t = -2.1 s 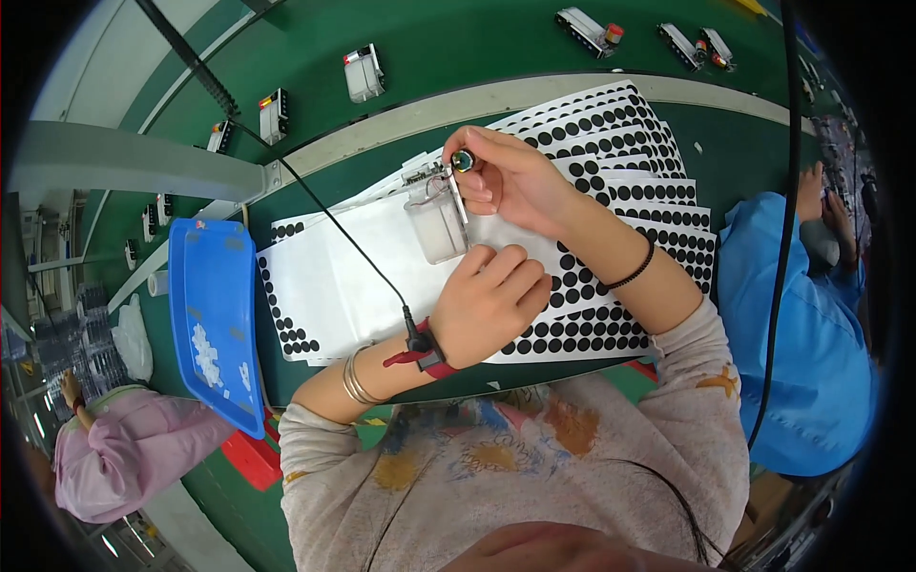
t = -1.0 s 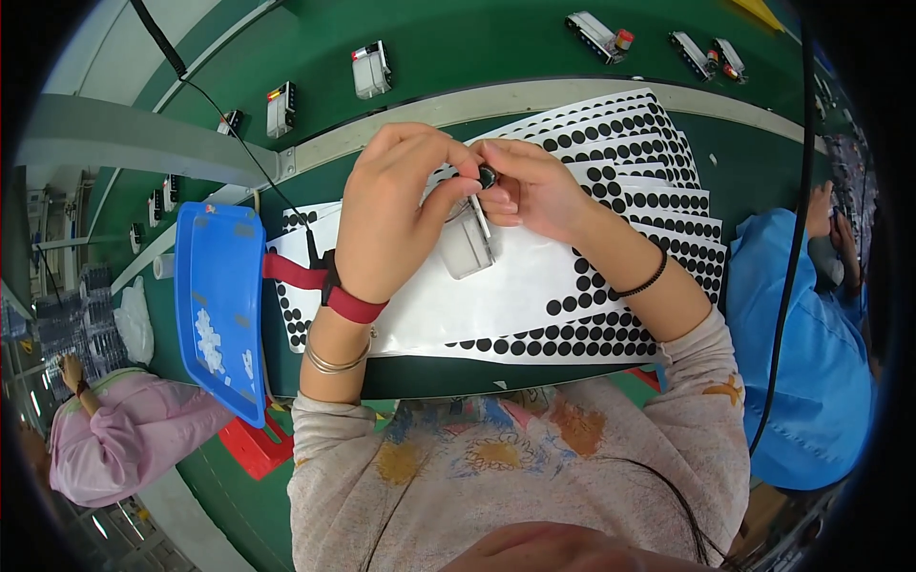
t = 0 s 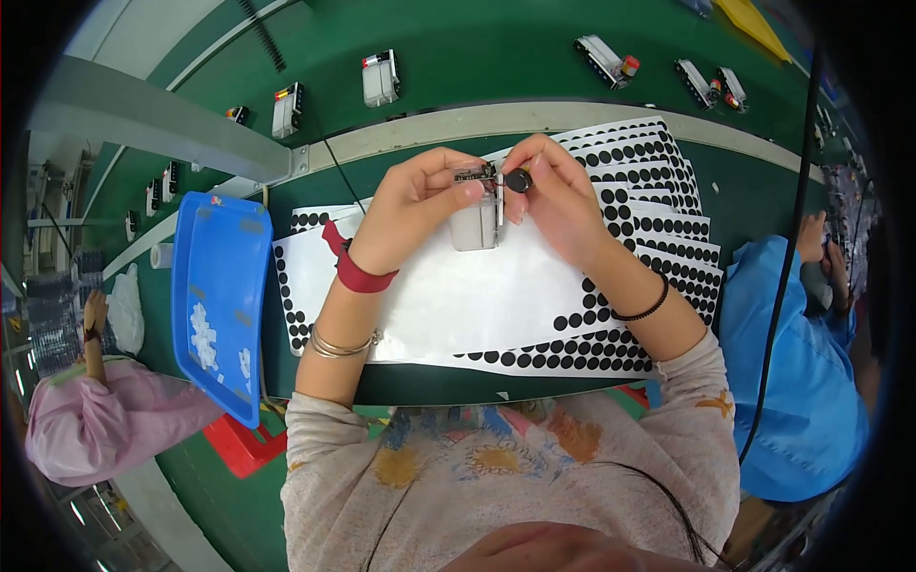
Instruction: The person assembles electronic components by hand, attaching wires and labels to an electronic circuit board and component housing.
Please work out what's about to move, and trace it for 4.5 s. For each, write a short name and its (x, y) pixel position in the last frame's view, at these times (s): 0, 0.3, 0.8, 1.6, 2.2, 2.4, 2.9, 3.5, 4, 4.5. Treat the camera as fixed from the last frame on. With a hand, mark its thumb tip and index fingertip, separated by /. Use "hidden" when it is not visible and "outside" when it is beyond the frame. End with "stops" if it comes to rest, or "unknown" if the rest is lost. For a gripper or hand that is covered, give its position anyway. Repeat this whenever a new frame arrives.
clear housing with circuit board: (477, 209) (483, 204) (500, 179) (509, 179) (505, 173) (502, 180) (463, 146) (467, 69) stops
clear housing with circuit board: (604, 61) (604, 61) (604, 61) (604, 61) (604, 61) (604, 61) (604, 61) (570, 60) (469, 259) (483, 234)
left hand: (481, 191)/(483, 167) (481, 192)/(486, 171) (492, 187)/(476, 174) (483, 163)/(489, 146) (494, 168)/(490, 144) (502, 167)/(491, 130) (464, 167)/(441, 114) (376, 279)/(376, 240) (556, 324)/(569, 313) (545, 335)/(560, 324)
right hand: (538, 150)/(508, 168) (516, 212)/(514, 156) (505, 190)/(530, 126) (504, 199)/(525, 133) (499, 192)/(513, 138) (503, 196)/(511, 146) (478, 120)/(473, 103) (587, 59)/(595, 48) (518, 171)/(499, 207) (522, 158)/(501, 193)

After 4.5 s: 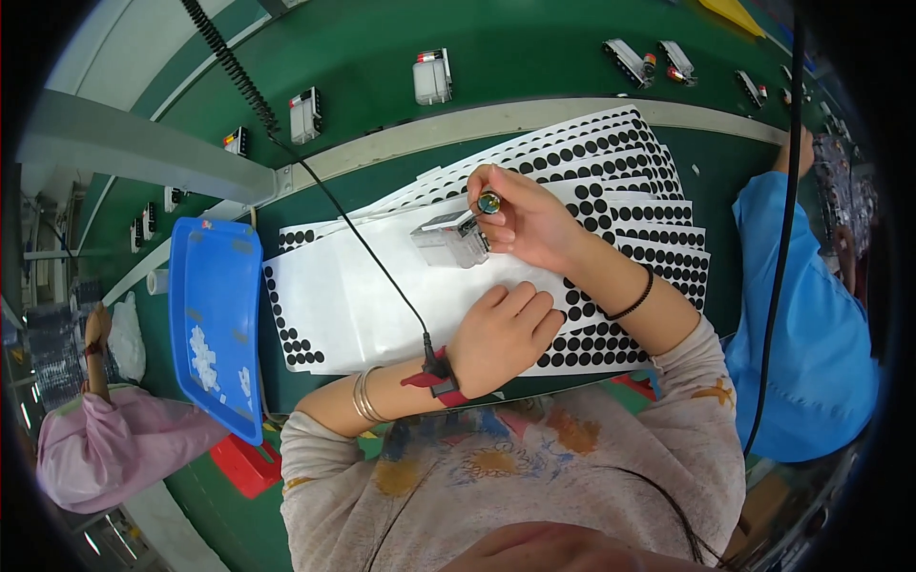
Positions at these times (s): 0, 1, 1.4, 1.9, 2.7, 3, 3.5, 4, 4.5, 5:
clear housing with circuit board: (452, 239) (497, 252) (464, 196) (425, 203) (462, 206) (465, 206) (461, 193) (465, 196) (469, 194) (472, 204)
left hand: (534, 335)/(547, 322) (477, 218)/(468, 162) (477, 210)/(459, 153) (424, 196)/(443, 168) (473, 208)/(439, 188) (482, 216)/(459, 190) (480, 205)/(474, 180) (474, 197)/(456, 180) (462, 190)/(445, 163) (470, 214)/(463, 191)
right hand: (494, 162)/(476, 198) (497, 180)/(484, 201) (519, 146)/(496, 161) (476, 235)/(472, 202) (472, 226)/(485, 150) (475, 220)/(481, 150) (474, 214)/(486, 148) (475, 220)/(494, 148) (472, 219)/(491, 146) (478, 224)/(490, 159)

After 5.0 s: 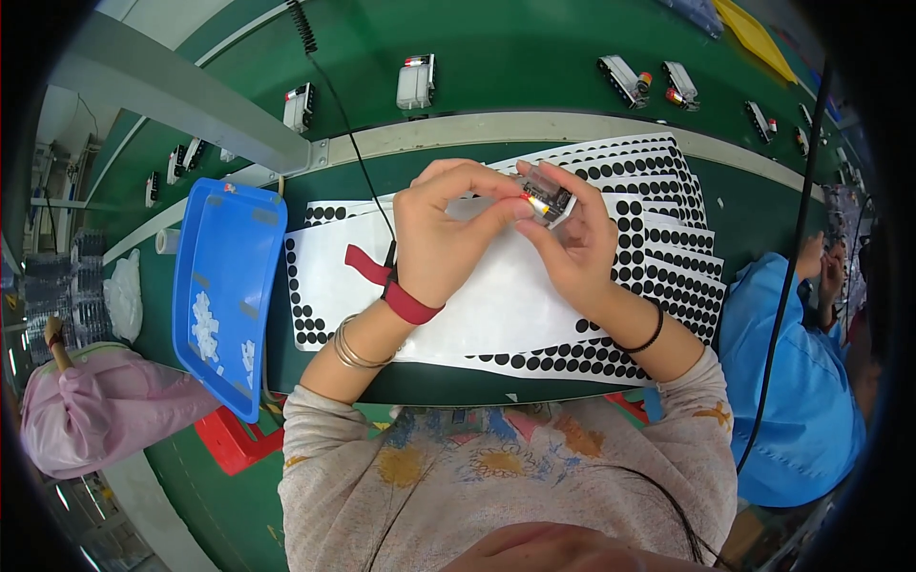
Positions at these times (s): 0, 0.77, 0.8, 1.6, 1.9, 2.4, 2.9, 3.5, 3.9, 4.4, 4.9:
clear housing with circuit board: (542, 197) (503, 237) (508, 236) (500, 243) (508, 230) (535, 223) (532, 221) (526, 229) (523, 235) (555, 231) (558, 217)
small white pad: hidden hidden hidden hidden (402, 182) (524, 209) (513, 212) (499, 216) (504, 223) hidden hidden
left hand: (515, 211)/(513, 188) (306, 229)/(300, 229) (273, 240)/(269, 244) (209, 278)/(207, 277) (378, 193)/(381, 176) (506, 208)/(514, 192) (497, 223)/(509, 202) (482, 203)/(477, 193) (490, 211)/(479, 184) (516, 221)/(513, 193) (529, 217)/(527, 197)
right hand: (521, 222)/(542, 161) (578, 168)/(543, 148) (582, 167)/(548, 151) (554, 181)/(528, 169) (533, 207)/(519, 176) (510, 248)/(524, 198) (505, 244)/(519, 195) (500, 253)/(510, 201) (495, 257)/(507, 207) (558, 192)/(505, 161) (570, 183)/(512, 165)

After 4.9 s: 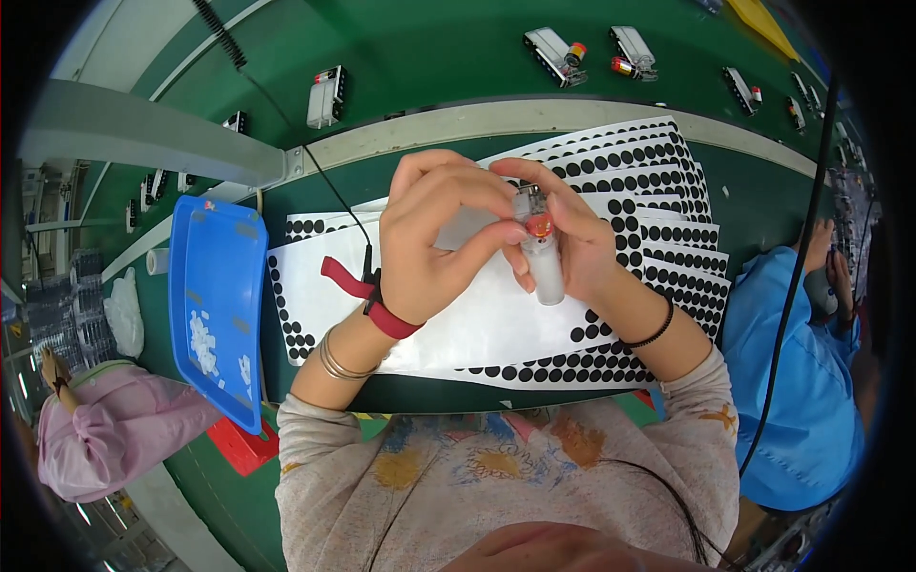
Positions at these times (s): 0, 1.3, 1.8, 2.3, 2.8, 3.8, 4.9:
clear housing with circuit board: (540, 243) (461, 60) (388, 77) stops
clear housing with circuit board: (552, 56) (552, 56) (532, 81) (454, 271) (482, 262) (491, 261) (482, 218)
left hand: (514, 229)/(509, 209) (459, 267)/(469, 216) (561, 351)/(578, 335) (568, 344)/(581, 333) (579, 336)/(582, 328) (504, 196)/(499, 156) (477, 218)/(479, 182)
right hand: (559, 189)/(494, 168) (465, 46)/(453, 24) (561, 81)/(536, 53) (523, 196)/(486, 174) (530, 186)/(501, 180) (529, 186)/(496, 191) (479, 263)/(480, 158)

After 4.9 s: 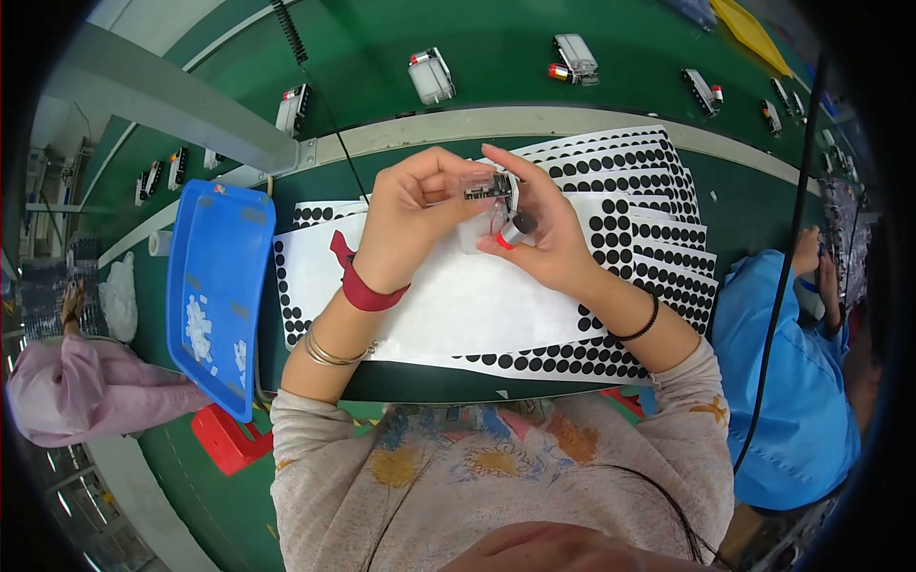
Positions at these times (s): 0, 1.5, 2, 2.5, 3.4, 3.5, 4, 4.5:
clear housing with circuit board: (487, 204) (503, 184) (523, 184) (493, 178) (435, 82) stops
clear housing with circuit board: (574, 59) (574, 59) (574, 59) (574, 59) (522, 49) (521, 50) (436, 247) (447, 216)
left hand: (482, 205)/(486, 172) (492, 191)/(461, 147) (510, 186)/(502, 162) (492, 172)/(476, 131) (585, 342)/(596, 329) (589, 330)/(597, 316) (579, 312)/(591, 296) (569, 333)/(590, 319)
right hand: (481, 249)/(487, 152) (499, 213)/(511, 144) (510, 208)/(525, 142) (499, 162)/(491, 131) (545, 88)/(528, 77) (549, 88)/(532, 78) (481, 173)/(472, 168) (497, 164)/(477, 157)

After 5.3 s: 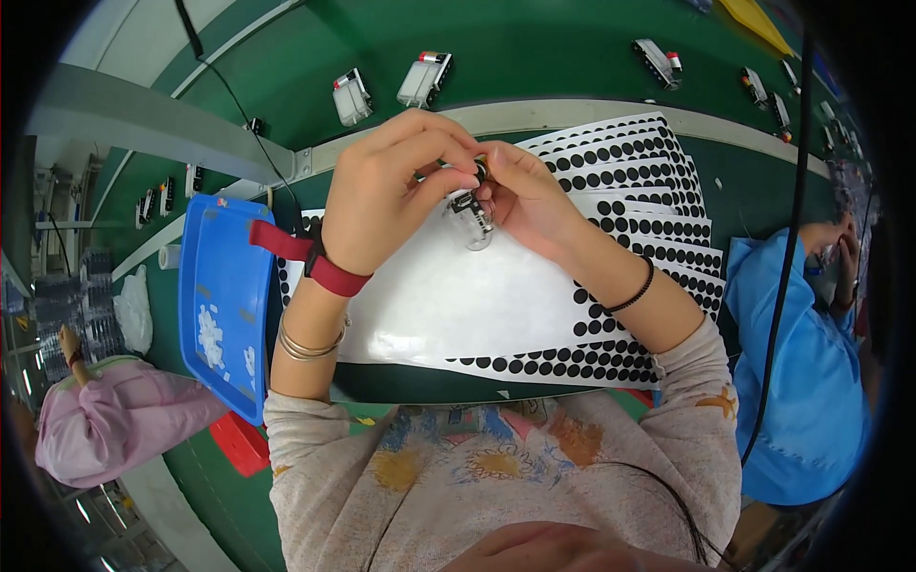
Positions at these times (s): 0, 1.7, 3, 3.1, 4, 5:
clear housing with circuit board: (471, 217) (486, 161) (479, 166) (472, 163) (456, 70) (456, 70)
clear housing with circuit board: (657, 63) (657, 63) (657, 63) (657, 63) (657, 63) (414, 200)
left hand: (466, 176)/(464, 166) (446, 151)/(432, 139) (474, 170)/(458, 137) (473, 164)/(452, 127) (461, 208)/(426, 139) (582, 308)/(593, 290)
right hand: (493, 147)/(467, 155) (485, 180)/(486, 110) (477, 187)/(480, 123) (479, 188)/(478, 126) (493, 42)/(507, 25) (489, 176)/(475, 170)

